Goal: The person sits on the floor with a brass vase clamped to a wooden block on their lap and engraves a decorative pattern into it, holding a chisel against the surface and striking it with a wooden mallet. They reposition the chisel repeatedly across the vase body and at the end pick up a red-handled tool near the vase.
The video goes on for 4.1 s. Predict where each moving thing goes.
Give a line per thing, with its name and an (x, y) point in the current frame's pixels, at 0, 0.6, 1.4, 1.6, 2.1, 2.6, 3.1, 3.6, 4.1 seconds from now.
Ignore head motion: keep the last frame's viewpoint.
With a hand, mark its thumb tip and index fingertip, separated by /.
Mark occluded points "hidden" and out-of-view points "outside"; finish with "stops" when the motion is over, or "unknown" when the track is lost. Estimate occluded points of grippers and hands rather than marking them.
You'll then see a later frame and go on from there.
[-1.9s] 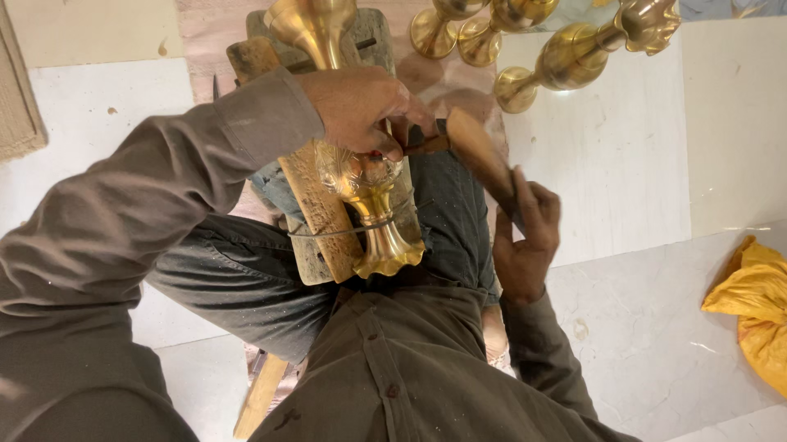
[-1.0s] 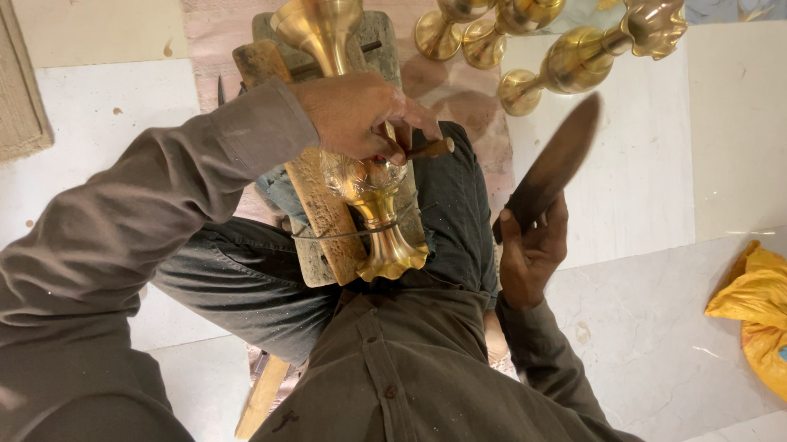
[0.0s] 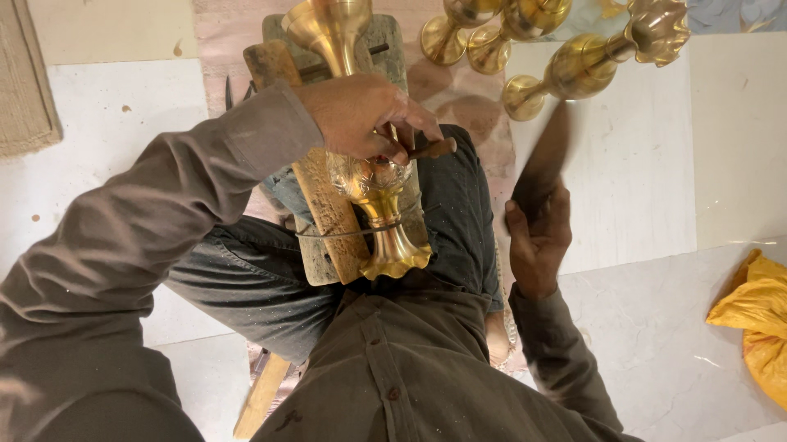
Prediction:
flat wooden mallet: (544, 167) (555, 130) (531, 76) (512, 58) (490, 36) (426, 18) (440, 53) (472, 71) (458, 62)
small engraving chisel: (429, 150) (428, 142) (404, 120) (392, 117) (382, 110) (356, 104) (347, 132) stops
left hand: (398, 160)/(440, 138) (393, 156)/(434, 125) (391, 141)/(408, 96) (388, 140)/(399, 97) (379, 131)/(380, 90) (373, 137)/(354, 101) (366, 146)/(333, 121) (368, 143)/(330, 116) (373, 147)/(337, 120)
right hand: (512, 203)/(544, 164) (528, 184)/(563, 148) (533, 135)/(544, 93) (530, 106)/(529, 41) (510, 68)/outside (498, 32)/(456, 6) (484, 38)/(431, 22) (486, 67)/(443, 50) (459, 72)/(444, 43)

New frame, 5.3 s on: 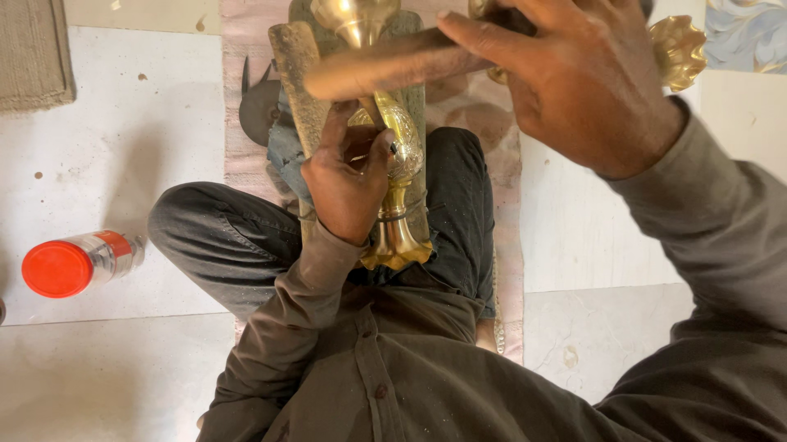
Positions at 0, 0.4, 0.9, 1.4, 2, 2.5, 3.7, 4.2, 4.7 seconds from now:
flat wooden mallet: (457, 52) (485, 63) (502, 78) (512, 103) (534, 151) (506, 170) (523, 219) (554, 221) (492, 195)
small engraving chisel: (375, 115) (396, 106) (409, 106) (422, 109) (442, 129) (449, 149) (444, 165) (444, 167) (440, 173)
left hand: (385, 135)/(355, 91) (395, 125)/(391, 83) (405, 129)/(413, 80) (415, 129)/(431, 89) (422, 146)/(449, 111) (417, 153)/(419, 148) (413, 161)/(458, 150) (411, 165)/(456, 152) (406, 161)/(451, 156)
right hand: (503, 45)/(455, 24) (548, 76)/(502, 37) (553, 117)/(537, 69) (542, 147)/(538, 93) (520, 187)/(538, 162) (502, 214)/(528, 177) (497, 230)/(535, 211) (501, 236)/(542, 222) (487, 235)/(511, 204)

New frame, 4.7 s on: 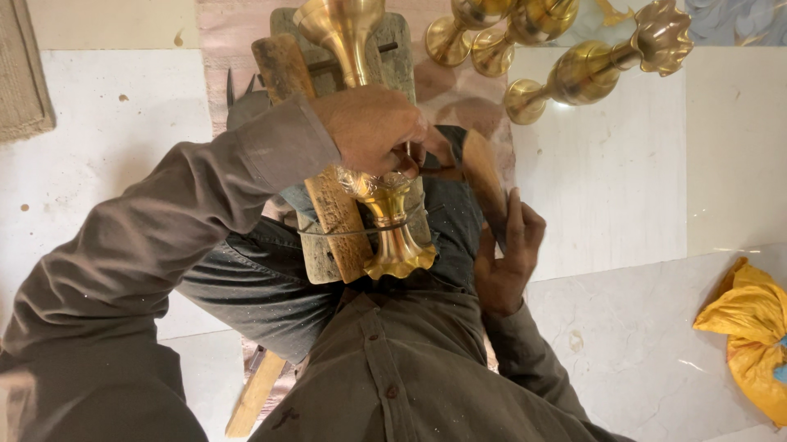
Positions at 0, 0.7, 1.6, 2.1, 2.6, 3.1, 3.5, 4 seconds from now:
flat wooden mallet: (489, 190) (484, 175) (467, 118) (473, 117) (483, 152) (471, 168) (482, 157) (457, 156)
small engraving chisel: (437, 173) (304, 41) (347, 105) (303, 92) (345, 111) (364, 127) (362, 133) (395, 163)
left hand: (401, 165)/(446, 156) (316, 72)/(308, 22) (358, 130)/(347, 99) (316, 109)/(301, 78) (359, 142)/(350, 96) (370, 150)/(364, 105) (371, 151)/(367, 115) (389, 179)/(403, 149)
right hand: (487, 230)/(509, 199) (473, 228)/(490, 190) (482, 175)/(493, 120) (479, 179)/(485, 133) (468, 207)/(486, 184) (469, 227)/(490, 183) (476, 224)/(509, 175) (472, 222)/(500, 170)

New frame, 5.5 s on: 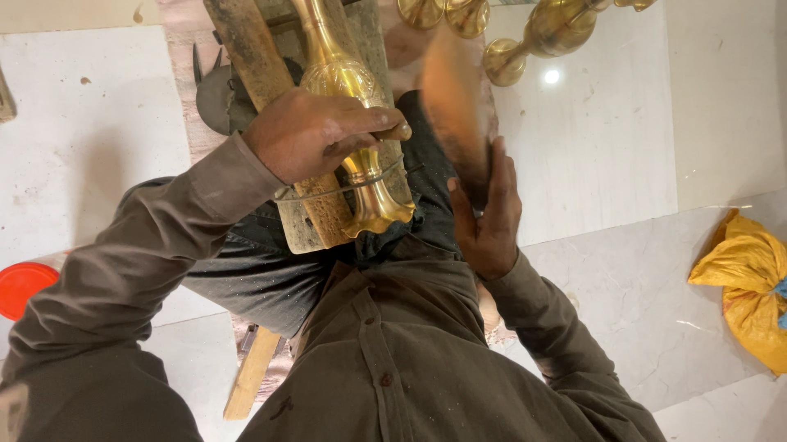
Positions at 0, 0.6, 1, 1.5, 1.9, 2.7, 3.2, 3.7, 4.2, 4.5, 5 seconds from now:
flat wooden mallet: (456, 120) (447, 119) (435, 112) (509, 147) (469, 126) (432, 119) (421, 67) (382, 80) (382, 78) (384, 94) (390, 78)
small engraving chisel: (389, 133) (394, 132) (392, 131) (400, 138) (401, 139) (371, 119) (369, 120) (365, 121) (366, 118) stops
left hand: (375, 145)/(396, 117) (369, 140)/(409, 116) (358, 138)/(417, 116) (365, 142)/(409, 122) (376, 148)/(415, 125) (362, 134)/(376, 97) (356, 133)/(369, 96) (362, 138)/(367, 111) (365, 135)/(373, 111) (361, 137)/(375, 105) (360, 130)/(373, 94)
right hand: (457, 179)/(502, 135) (463, 182)/(496, 143) (462, 191)/(486, 152) (470, 190)/(526, 152) (461, 199)/(500, 162) (455, 184)/(470, 131) (473, 135)/(472, 77) (459, 150)/(464, 98) (463, 152)/(457, 104) (474, 149)/(448, 105) (476, 147)/(468, 94)

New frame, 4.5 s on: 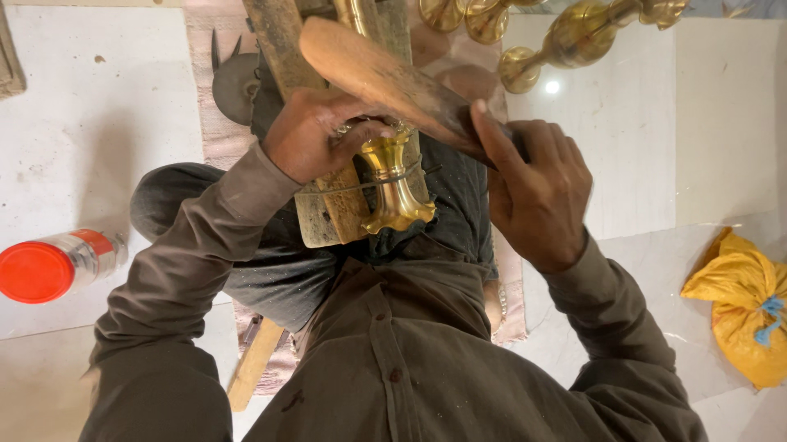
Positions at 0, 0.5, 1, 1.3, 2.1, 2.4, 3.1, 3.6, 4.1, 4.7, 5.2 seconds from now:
flat wooden mallet: (411, 93) (418, 78) (438, 74) (410, 83) (415, 80) (449, 75) (430, 86) (430, 78) (399, 96) (429, 60) (404, 64)
left hand: (382, 135)/(399, 104) (381, 127)/(398, 92) (382, 126)/(396, 89) (381, 130)/(395, 92) (383, 130)/(395, 95) (383, 132)/(395, 100) (379, 130)/(394, 100) (383, 134)/(386, 110) (378, 134)/(387, 105) (376, 127)/(384, 91) (372, 127)/(377, 103)
right hand: (493, 154)/(476, 108) (496, 152)/(497, 100) (497, 150)/(519, 99) (496, 154)/(494, 99) (501, 138)/(490, 98) (507, 144)/(532, 97) (503, 137)/(523, 91) (496, 132)/(516, 83) (501, 124)/(476, 90) (502, 119)/(527, 69) (494, 124)/(492, 73)

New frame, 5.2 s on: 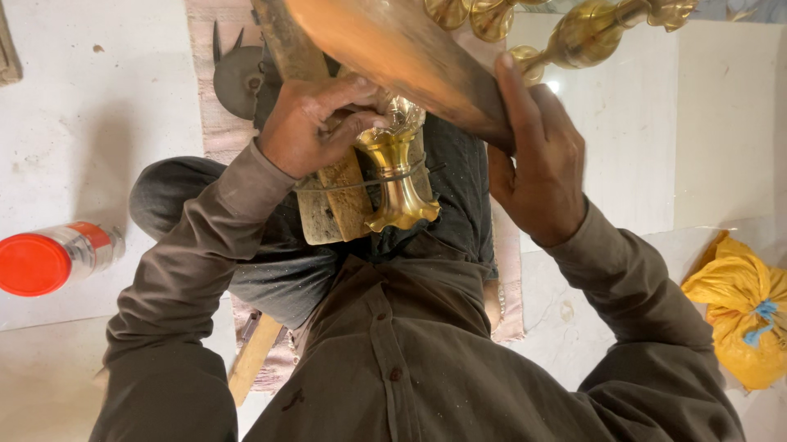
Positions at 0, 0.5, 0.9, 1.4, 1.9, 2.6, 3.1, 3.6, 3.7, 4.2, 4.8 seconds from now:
flat wooden mallet: (412, 61) (402, 52) (430, 69) (444, 112) (448, 96) (430, 116) (445, 127) (410, 120) (440, 151) (450, 139) (412, 113)
small engraving chisel: (381, 104) (377, 101) (370, 96) (391, 125) (393, 127) hidden hidden hidden hidden hidden hidden
left hand: (377, 124)/(382, 100) (371, 122)/(381, 85) (370, 112)/(365, 70) (385, 144)/(396, 114) (377, 138)/(398, 111) (375, 131)/(391, 120) (377, 131)/(393, 115) (375, 132)/(388, 115) (366, 134)/(390, 110) (375, 129)/(399, 104) (381, 135)/(396, 120)
right hand: (501, 124)/(501, 73) (494, 108)/(493, 63) (501, 129)/(508, 81) (474, 175)/(493, 119) (497, 162)/(524, 119) (495, 164)/(515, 130) (491, 162)/(515, 130) (484, 160)/(479, 130) (487, 169)/(517, 148) (486, 162)/(511, 131) (494, 165)/(494, 128)

